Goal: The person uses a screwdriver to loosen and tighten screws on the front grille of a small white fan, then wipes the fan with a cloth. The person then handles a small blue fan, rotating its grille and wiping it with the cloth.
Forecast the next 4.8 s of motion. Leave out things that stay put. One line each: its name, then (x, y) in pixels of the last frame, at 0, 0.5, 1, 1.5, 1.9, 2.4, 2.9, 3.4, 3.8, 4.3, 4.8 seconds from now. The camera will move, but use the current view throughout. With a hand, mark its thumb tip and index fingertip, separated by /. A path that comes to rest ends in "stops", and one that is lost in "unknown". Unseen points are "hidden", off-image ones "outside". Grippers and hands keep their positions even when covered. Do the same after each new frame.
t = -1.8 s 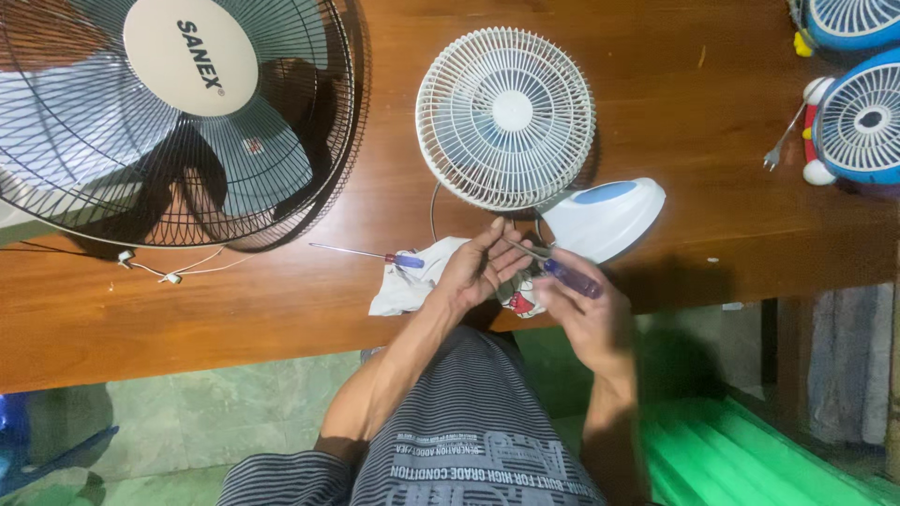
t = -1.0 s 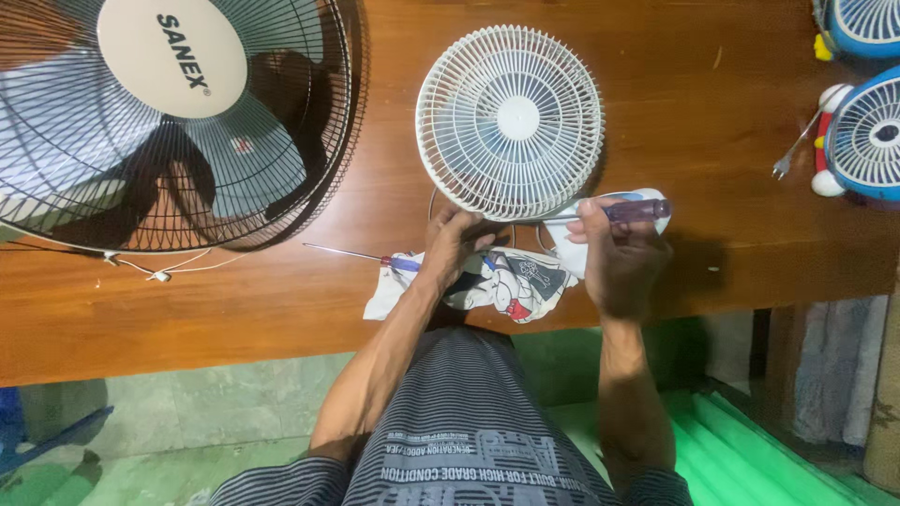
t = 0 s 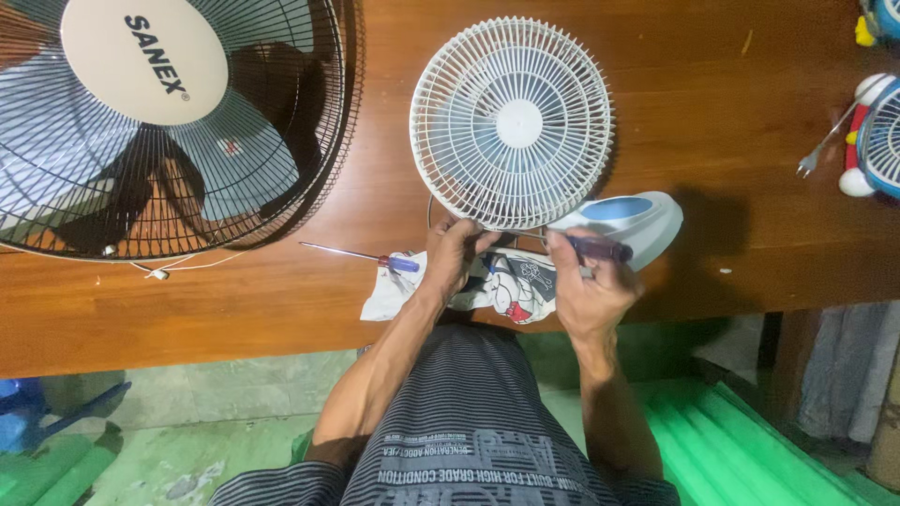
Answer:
large purple-handled screwdriver: (570, 243) (553, 180) (553, 243) (567, 251) (576, 228) (565, 233) (561, 242) (582, 242) (550, 212) (424, 133) (442, 84)
left hand: (473, 222)/(477, 214) (475, 221)/(479, 213) (471, 219)/(477, 211) (473, 217)/(476, 213) (473, 217)/(478, 212) (471, 212)/(477, 212) (465, 211)/(476, 206) (443, 207)/(462, 194) (431, 189)/(443, 171) (423, 177)/(439, 158) (396, 163)/(422, 147)
right hand: (554, 238)/(567, 233) (537, 173)/(546, 173) (533, 237)/(551, 236) (549, 240)/(563, 240) (560, 215)/(566, 229) (549, 221)/(560, 224) (544, 232)/(553, 233) (566, 224)/(565, 225) (542, 205)/(549, 191) (407, 138)/(415, 95) (430, 81)/(452, 58)

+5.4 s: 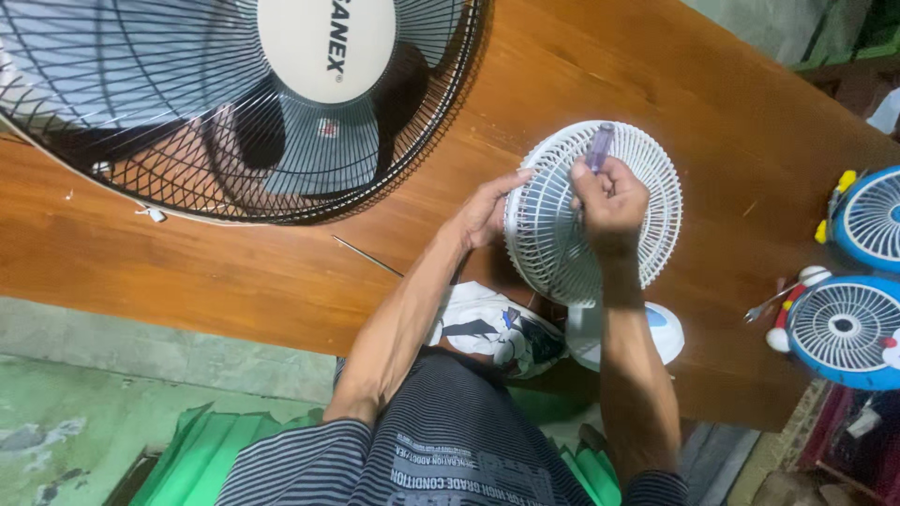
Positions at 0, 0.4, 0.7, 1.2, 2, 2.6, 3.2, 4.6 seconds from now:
small white fan: (596, 228) (602, 224) (602, 229) (608, 243) (605, 252) (604, 248) (595, 244) (589, 243)
large purple-handled screwdriver: (586, 176) (589, 181) (627, 199) (694, 295) (769, 360) (769, 373) (752, 389) (735, 372)
left hand: (525, 171)/(549, 178) (527, 172)/(551, 174) (522, 175)/(543, 173) (559, 284)/(543, 256) (618, 336)/(606, 322) (613, 333)/(607, 318) (609, 329)/(602, 312) (604, 326)/(601, 314)
right hand: (579, 170)/(577, 168) (586, 164)/(583, 161) (633, 171)/(620, 173) (705, 257)/(685, 264) (796, 350)/(777, 342) (778, 366)/(773, 350) (751, 389)/(744, 370) (730, 365)/(732, 354)

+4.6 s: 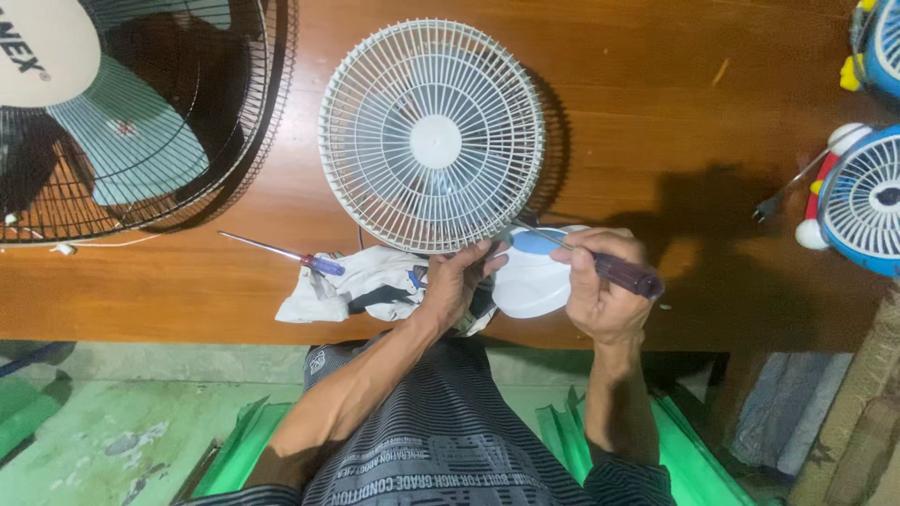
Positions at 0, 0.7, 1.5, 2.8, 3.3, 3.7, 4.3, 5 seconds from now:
small white fan: (437, 153) (438, 154) (435, 158) (437, 147) (456, 149) (432, 169) (419, 160) (414, 155)
large purple-handled screwdriver: (588, 259) (575, 250) (578, 258) (549, 202) (501, 239) (443, 266) (380, 240) (350, 221)
left hand: (483, 244)/(487, 230) (484, 244)/(488, 230) (483, 247)/(484, 231) (469, 248)/(469, 227) (318, 147)/(362, 143) (332, 171)/(370, 167) (333, 192)/(365, 176) (325, 168)/(363, 168)
right hand: (575, 252)/(585, 236) (555, 243)/(574, 232) (559, 248)/(574, 236) (531, 191)/(538, 190) (472, 232)/(474, 241) (416, 256)/(437, 256) (347, 236)/(372, 229) (318, 219)/(354, 194)

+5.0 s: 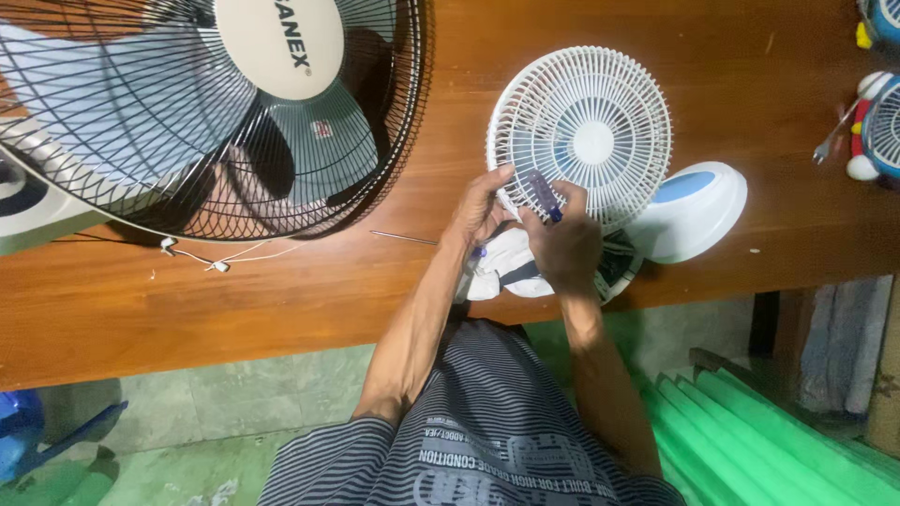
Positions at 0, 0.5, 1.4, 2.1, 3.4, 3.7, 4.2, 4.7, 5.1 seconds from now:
small white fan: (591, 153) (589, 151) (599, 167) (585, 137) (575, 137) (574, 143) (601, 164) (597, 162) (601, 151)
large purple-handled screwdriver: (554, 211) (552, 211) (593, 158) (551, 31) (525, 60) (524, 66) (635, 50) (636, 90) (631, 87)
left hand: (507, 169)/(527, 168) (505, 168)/(523, 168) (489, 131)/(521, 146) (508, 127)/(519, 125) (510, 145)/(511, 142) (505, 146)/(504, 144) (536, 116)/(514, 135) (584, 91)/(557, 104) (582, 92)/(558, 102)
right hand: (523, 211)/(557, 188) (524, 209)/(556, 187) (572, 156)/(580, 158) (511, 80)/(530, 76) (521, 108)/(526, 115) (520, 115)/(520, 114) (606, 70)/(613, 92) (617, 101)/(611, 128) (614, 99)/(603, 125)

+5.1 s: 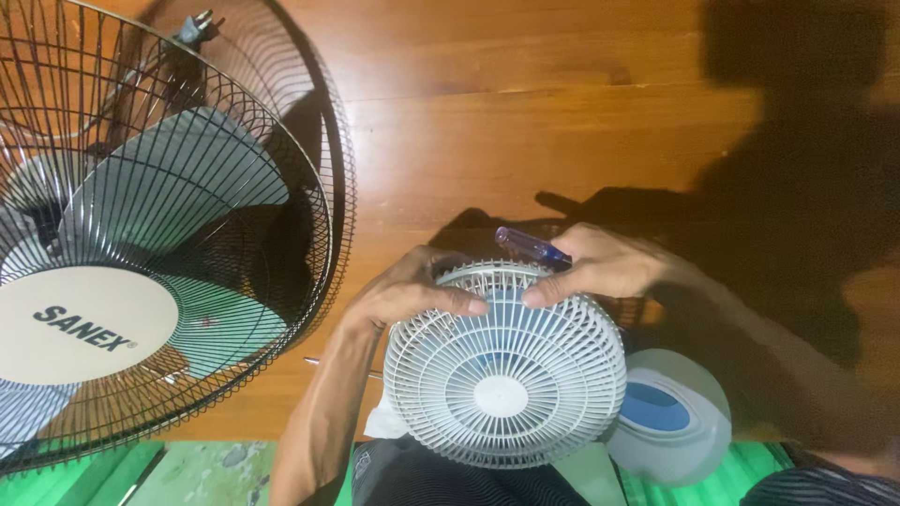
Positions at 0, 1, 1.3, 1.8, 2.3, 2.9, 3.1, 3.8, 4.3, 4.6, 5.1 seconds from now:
small white fan: (512, 374) (499, 381) (496, 384) (495, 384) (516, 386) (555, 392) (551, 386) (546, 385) (559, 392) (547, 389) (545, 400)
large purple-handled screwdriver: (570, 261) (585, 150) (570, 146) (540, 140) (737, 172) (696, 317) (670, 324) (651, 331) (652, 333) (645, 331) (685, 336)
left hand: (475, 314)/(478, 272) (464, 343)/(487, 269) (460, 340)/(484, 272) (465, 343)/(486, 276) (503, 347)/(505, 255) (622, 383)/(613, 279) (632, 382)/(636, 284) (610, 373)/(605, 262) (629, 389)/(625, 267) (609, 383)/(594, 288) (653, 389)/(623, 298)
right hand: (531, 303)/(539, 301) (636, 108)/(581, 187) (616, 88)/(568, 167) (576, 59)/(550, 141) (834, 88)/(744, 152) (661, 346)/(626, 303) (650, 367)/(602, 325) (629, 371)/(586, 319) (634, 375)/(595, 337) (626, 369)/(594, 331) (646, 315)/(634, 323)

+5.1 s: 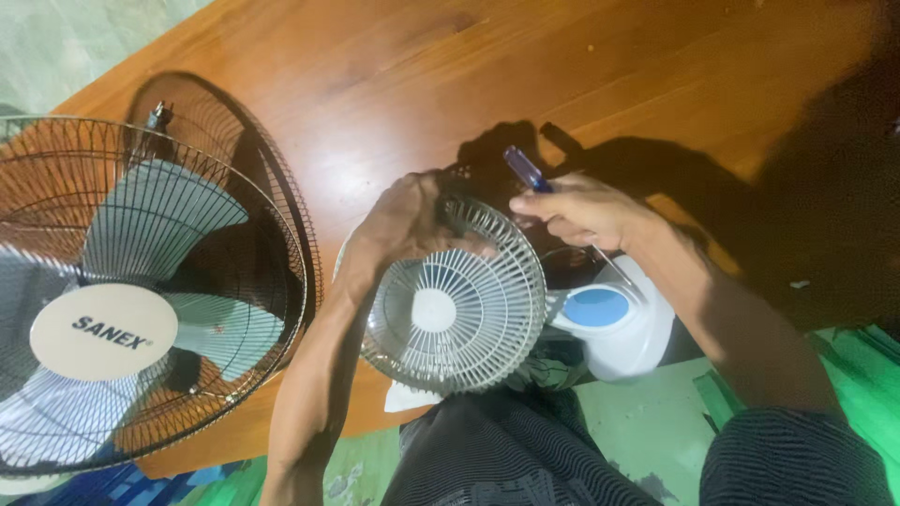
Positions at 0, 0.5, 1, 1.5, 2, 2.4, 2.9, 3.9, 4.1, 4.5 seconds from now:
small white fan: (456, 298) (448, 324) (438, 317) (442, 298) (444, 288) (454, 273) (441, 287) stops
large purple-handled screwdriver: (565, 211) (582, 280) (560, 343) (550, 335) (529, 352) (534, 339) (542, 366) (355, 374) stops
white printed cloth: (506, 379) (506, 379) (506, 379) (506, 379) (506, 379) (506, 379) (506, 379) (490, 343) (492, 349) (483, 366)
left hand: (489, 240)/(484, 193) (461, 295)/(396, 240) (437, 334)/(367, 304) (400, 328)/(372, 306) (392, 339)/(413, 310) (403, 339)/(418, 306) (388, 364)/(409, 331) (338, 375)/(351, 374) (341, 377)/(354, 376) (341, 379)/(356, 388)
right hand: (519, 203)/(527, 218) (535, 268)/(547, 273) (527, 325)/(537, 334) (518, 310)/(530, 326) (501, 334)/(503, 326) (511, 318)/(512, 314) (527, 358)/(539, 342) (394, 377)/(393, 371) (392, 382)/(389, 372) (423, 386)/(422, 371)

